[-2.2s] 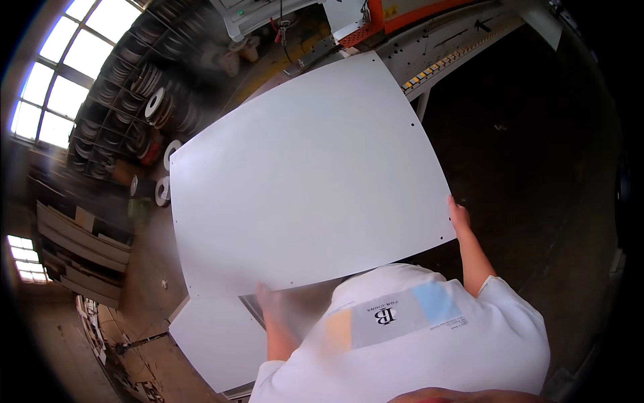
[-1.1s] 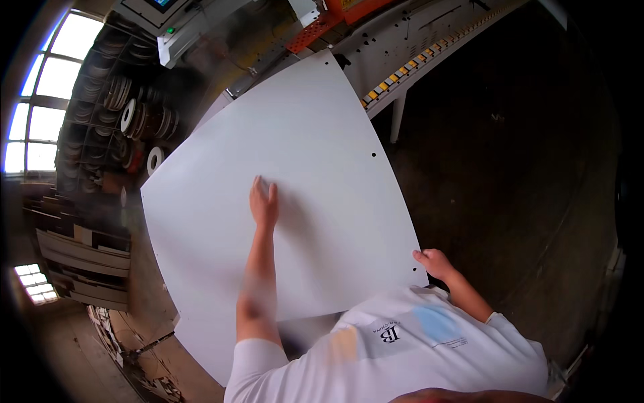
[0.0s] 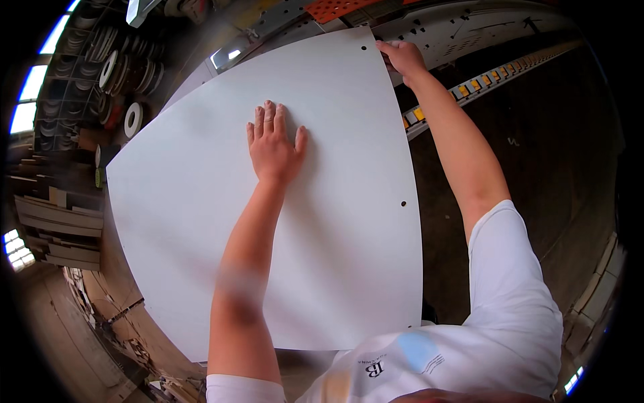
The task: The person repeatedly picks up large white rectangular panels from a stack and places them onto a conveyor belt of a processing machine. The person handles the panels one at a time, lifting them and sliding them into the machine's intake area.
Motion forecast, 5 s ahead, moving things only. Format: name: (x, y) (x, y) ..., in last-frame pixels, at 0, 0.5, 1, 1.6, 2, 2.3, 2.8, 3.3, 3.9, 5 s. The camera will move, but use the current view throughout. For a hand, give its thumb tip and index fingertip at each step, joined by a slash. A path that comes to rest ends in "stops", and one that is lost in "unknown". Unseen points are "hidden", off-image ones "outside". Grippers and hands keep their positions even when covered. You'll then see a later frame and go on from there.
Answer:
large white panel with drilled holes: (277, 196) (275, 194) (275, 197) (274, 195) (277, 195) (277, 193) (277, 194) (282, 194) (282, 209) (258, 222)
left hand: (298, 129)/(280, 106) (297, 128)/(279, 106) (299, 128)/(279, 106) (299, 128)/(278, 106) (298, 128)/(278, 106) (298, 128)/(280, 106) (299, 126)/(282, 104) (297, 127)/(279, 105) (296, 149)/(282, 127) (223, 313)/(229, 306)
right hand: (377, 44)/(376, 50) (375, 41)/(376, 53) (378, 39)/(380, 49) (379, 38)/(376, 50) (373, 44)/(374, 49) (377, 43)/(376, 47) (399, 41)/(405, 48) (429, 233)/(424, 232) (406, 318)/(401, 313) (426, 299)/(420, 292)

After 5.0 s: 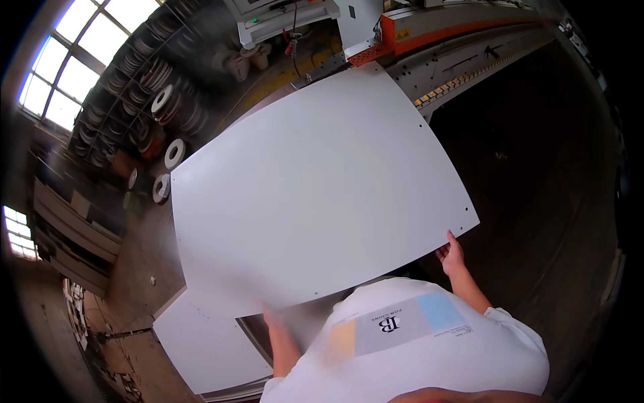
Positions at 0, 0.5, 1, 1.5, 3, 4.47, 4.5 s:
large white panel with drilled holes: (314, 186) (324, 183) (342, 165) (371, 153) (390, 135) (429, 121) (429, 121)
left hand: (261, 299)/(267, 294) (311, 305)/(340, 307) (329, 299)/(367, 302) (357, 287)/(374, 280) (344, 285)/(349, 297) (321, 335)/(329, 336) (322, 333)/(329, 335)
right hand: (449, 233)/(444, 236) (414, 239)/(410, 252) (431, 229)/(427, 247) (454, 208)/(451, 223) (437, 216)/(435, 230) (393, 239)/(393, 248) (389, 238)/(390, 247)

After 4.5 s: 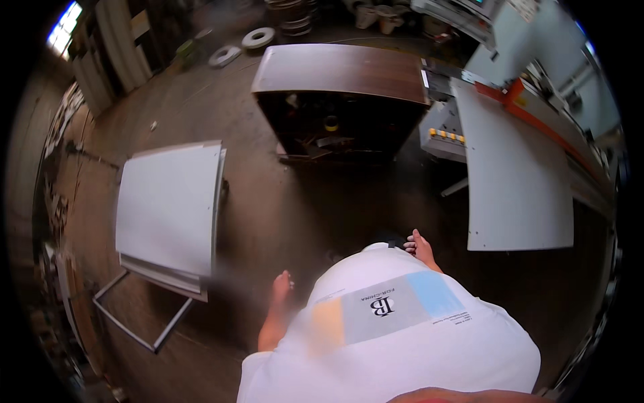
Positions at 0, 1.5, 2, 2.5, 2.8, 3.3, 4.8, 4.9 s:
large white panel with drilled holes: (168, 210) (160, 214) (164, 214) (172, 212) (174, 211) (177, 179) (237, 124) (246, 123)
left hand: (287, 269)/(292, 276) (216, 274)/(222, 280) (211, 271)/(222, 271) (238, 258)/(248, 255) (247, 267)/(256, 263) (237, 235)/(249, 229) unknown
right hand: (417, 231)/(409, 239) (283, 185)/(291, 189) (269, 192)/(277, 195) (271, 195)/(279, 198) (278, 192)/(286, 193) (235, 187)/(240, 190) (347, 170)/(356, 181) (354, 181)/(363, 191)

